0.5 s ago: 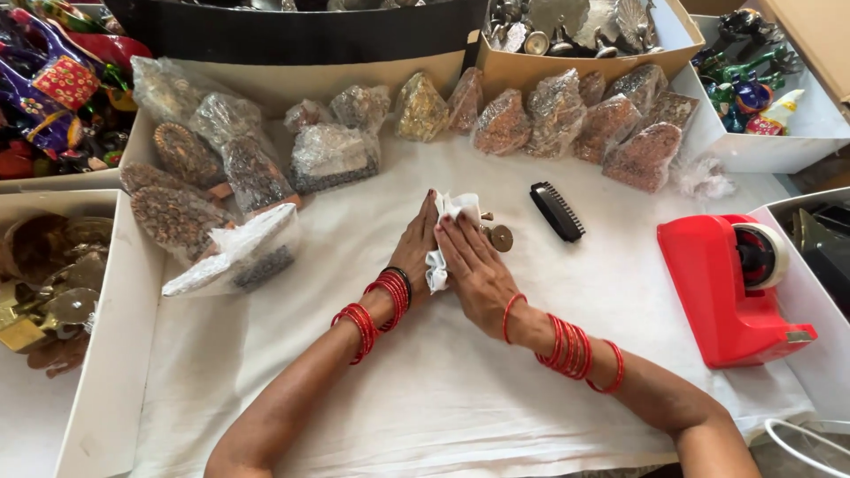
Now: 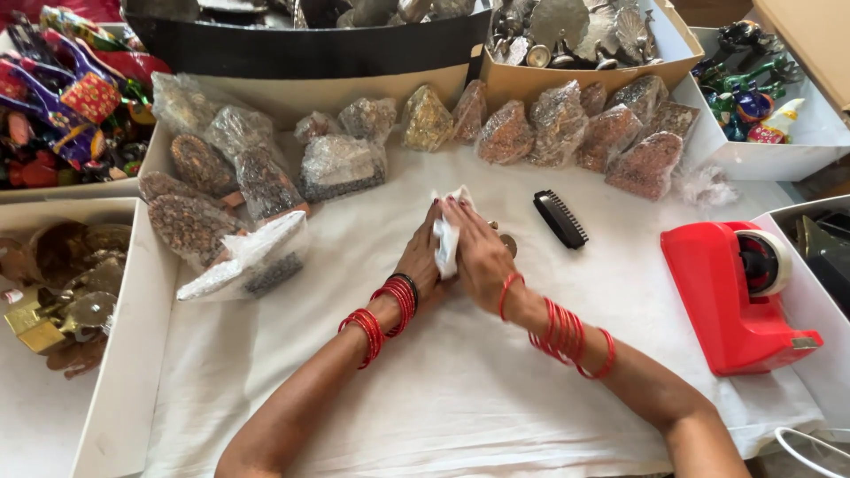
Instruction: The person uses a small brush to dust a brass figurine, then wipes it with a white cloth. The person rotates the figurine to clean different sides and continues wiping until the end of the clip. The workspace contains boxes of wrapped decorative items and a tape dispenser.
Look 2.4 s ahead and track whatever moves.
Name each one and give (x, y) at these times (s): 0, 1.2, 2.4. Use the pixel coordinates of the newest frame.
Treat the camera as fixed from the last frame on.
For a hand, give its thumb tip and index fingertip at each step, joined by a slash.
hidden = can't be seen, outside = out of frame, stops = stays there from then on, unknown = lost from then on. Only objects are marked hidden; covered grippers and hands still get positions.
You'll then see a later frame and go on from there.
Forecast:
brass figurine: (489, 242) hidden (477, 260)
white cloth: (449, 234) (456, 235) (498, 278)
left hand: (456, 268)/(443, 206) (468, 280)/(471, 223) (472, 285)/(451, 208)
right hand: (459, 245)/(451, 202) (462, 262)/(453, 214) (523, 289)/(522, 270)

